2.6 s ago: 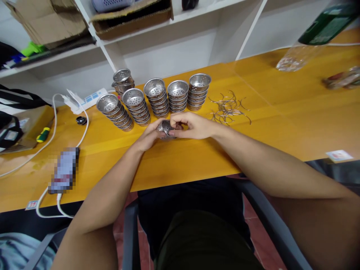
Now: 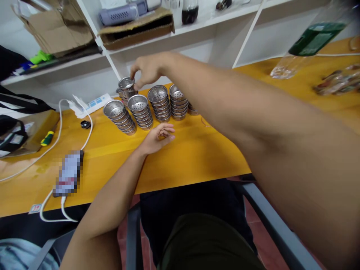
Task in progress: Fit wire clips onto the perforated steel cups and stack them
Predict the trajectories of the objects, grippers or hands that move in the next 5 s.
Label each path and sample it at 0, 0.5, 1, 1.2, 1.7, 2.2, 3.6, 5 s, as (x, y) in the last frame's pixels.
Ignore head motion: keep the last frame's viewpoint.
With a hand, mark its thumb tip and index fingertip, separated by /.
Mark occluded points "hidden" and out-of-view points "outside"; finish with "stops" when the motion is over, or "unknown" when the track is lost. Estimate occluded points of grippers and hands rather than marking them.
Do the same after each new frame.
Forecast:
perforated steel cup: (126, 83) (126, 80) (168, 117) (170, 130) (171, 129) (172, 130) (171, 126) (197, 82)
perforated steel cup: hidden hidden (160, 127) (161, 134) (159, 133) (162, 138) (163, 138) (167, 137)
left hand: (174, 139)/(172, 128) (175, 140)/(174, 130) (168, 146)/(163, 110) (177, 144)/(170, 120) (176, 141)/(170, 123) (178, 141)/(175, 128) (168, 128)/(166, 123) (177, 140)/(174, 127)
right hand: (138, 91)/(135, 79) (135, 95)/(134, 89) (172, 131)/(177, 124) (175, 143)/(174, 137) (178, 142)/(181, 133) (180, 137)/(185, 137) (197, 126)/(201, 122) (184, 80)/(183, 81)

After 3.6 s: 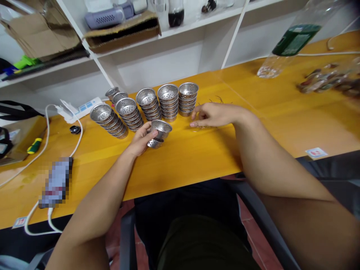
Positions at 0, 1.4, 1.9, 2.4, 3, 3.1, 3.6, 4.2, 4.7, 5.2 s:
perforated steel cup: (161, 129) (186, 83) (185, 83) (190, 82) (186, 83) (187, 82) (189, 83) stops
left hand: (158, 131)/(157, 125) (168, 143)/(166, 129) (170, 150)/(166, 127) (171, 148)/(167, 130) (170, 147)/(167, 130) (170, 147)/(167, 130) (170, 147)/(167, 130) (170, 148)/(167, 130) (171, 153)/(160, 117) (168, 153)/(164, 126)
right hand: (187, 128)/(192, 123) (172, 82)/(173, 83) (174, 82)/(176, 86) (176, 89)/(179, 84) (176, 81)/(177, 84) (177, 82)/(176, 81) (181, 100)/(175, 83) (183, 102)/(174, 77) (167, 142)/(158, 145) (170, 144)/(167, 143)

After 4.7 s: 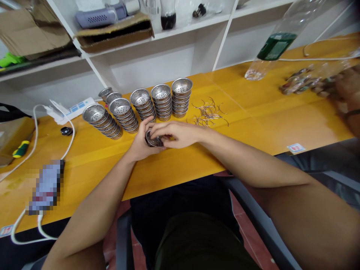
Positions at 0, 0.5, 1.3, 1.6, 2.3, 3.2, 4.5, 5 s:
perforated steel cup: (154, 138) (155, 140) (156, 138) (157, 140) (173, 112) (180, 82) stops
curved wire clip: hidden hidden (166, 129) (192, 129) (194, 132) stops
left hand: (166, 152)/(154, 117) (163, 153)/(159, 126) (158, 143)/(162, 134) (155, 140)/(162, 135) (162, 146)/(159, 125) (164, 145)/(163, 132) stops
right hand: (162, 141)/(153, 145) (165, 143)/(162, 143) (168, 130)/(169, 132) (186, 131)/(193, 127) (169, 126)/(155, 108) (167, 90)/(165, 82) (172, 102)/(169, 83) (172, 101)/(168, 84)

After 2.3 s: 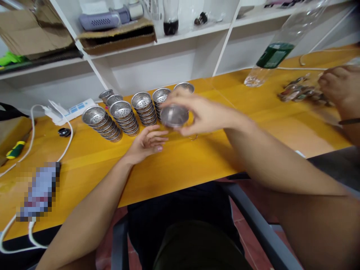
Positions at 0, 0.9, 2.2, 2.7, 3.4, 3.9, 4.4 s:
perforated steel cup: (174, 116) (180, 87) (182, 88) (182, 88) (182, 85) stops
left hand: (162, 150)/(160, 129) (165, 149)/(163, 135) (164, 150)/(164, 137) (164, 150)/(163, 137) (143, 131)/(144, 124) (115, 103)/(108, 96) (116, 104)/(106, 93)
right hand: (171, 130)/(156, 112) (169, 94)/(166, 86) (173, 106)/(170, 88) (173, 105)/(169, 88) (203, 82)/(200, 89) (199, 90)/(199, 93) (195, 93)/(194, 95)

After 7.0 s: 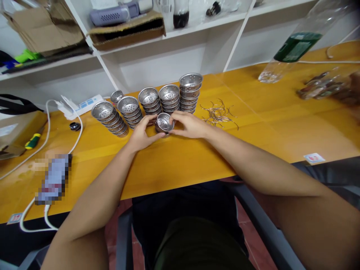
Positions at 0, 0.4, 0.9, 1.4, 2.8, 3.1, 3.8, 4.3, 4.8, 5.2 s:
perforated steel cup: (165, 122) (167, 120) (167, 113) (168, 114) (165, 118) (165, 117) (166, 119) (166, 118) (163, 119) (162, 117)
perforated steel cup: (163, 131) (166, 129) (166, 122) (167, 124) (166, 132) (166, 131) (167, 132) (167, 133) (166, 133) (164, 131)
stack of perforated steel cups: (170, 103) (170, 101) (167, 95) (169, 98) stops
stack of perforated steel cups: (189, 99) (189, 96) (192, 91) (193, 95) stops
curved wire clip: hidden hidden hidden hidden hidden (172, 117) (173, 118) (174, 118) (184, 119) (189, 124)
left hand: (165, 135)/(158, 117) (156, 131)/(154, 120) (158, 130)/(157, 121) (145, 134)/(148, 131) (171, 129)/(164, 109) (172, 128)/(165, 107) (173, 129)/(166, 107) (172, 130)/(166, 109) (172, 132)/(164, 107) (167, 130)/(157, 108)
right hand: (169, 132)/(171, 126) (172, 130)/(173, 125) (171, 123)/(173, 119) (171, 125)/(174, 120) (160, 125)/(171, 122) (159, 124)/(169, 121) (158, 124)/(172, 122) (160, 126)/(171, 122) (182, 119)/(189, 121) (186, 126)/(191, 123)

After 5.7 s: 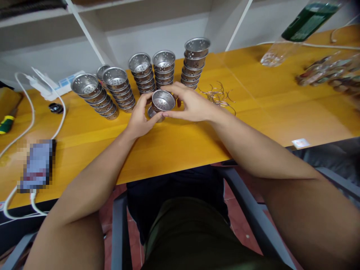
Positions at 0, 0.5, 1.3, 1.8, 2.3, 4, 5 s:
perforated steel cup: (163, 101) (164, 46) (163, 53) stops
perforated steel cup: (156, 114) (156, 114) (156, 110) (154, 112) (153, 109) (113, 69) (111, 70)
left hand: (165, 118)/(158, 93) (160, 126)/(152, 99) (157, 120)/(152, 101) (158, 125)/(155, 103) (163, 121)/(156, 103) (133, 89)/(122, 67) unknown
right hand: (161, 120)/(158, 96) (164, 59)/(165, 33) (157, 57)/(155, 19) (162, 121)/(161, 122) (152, 114)/(158, 113) (166, 115)/(167, 113) (166, 115)/(168, 113)

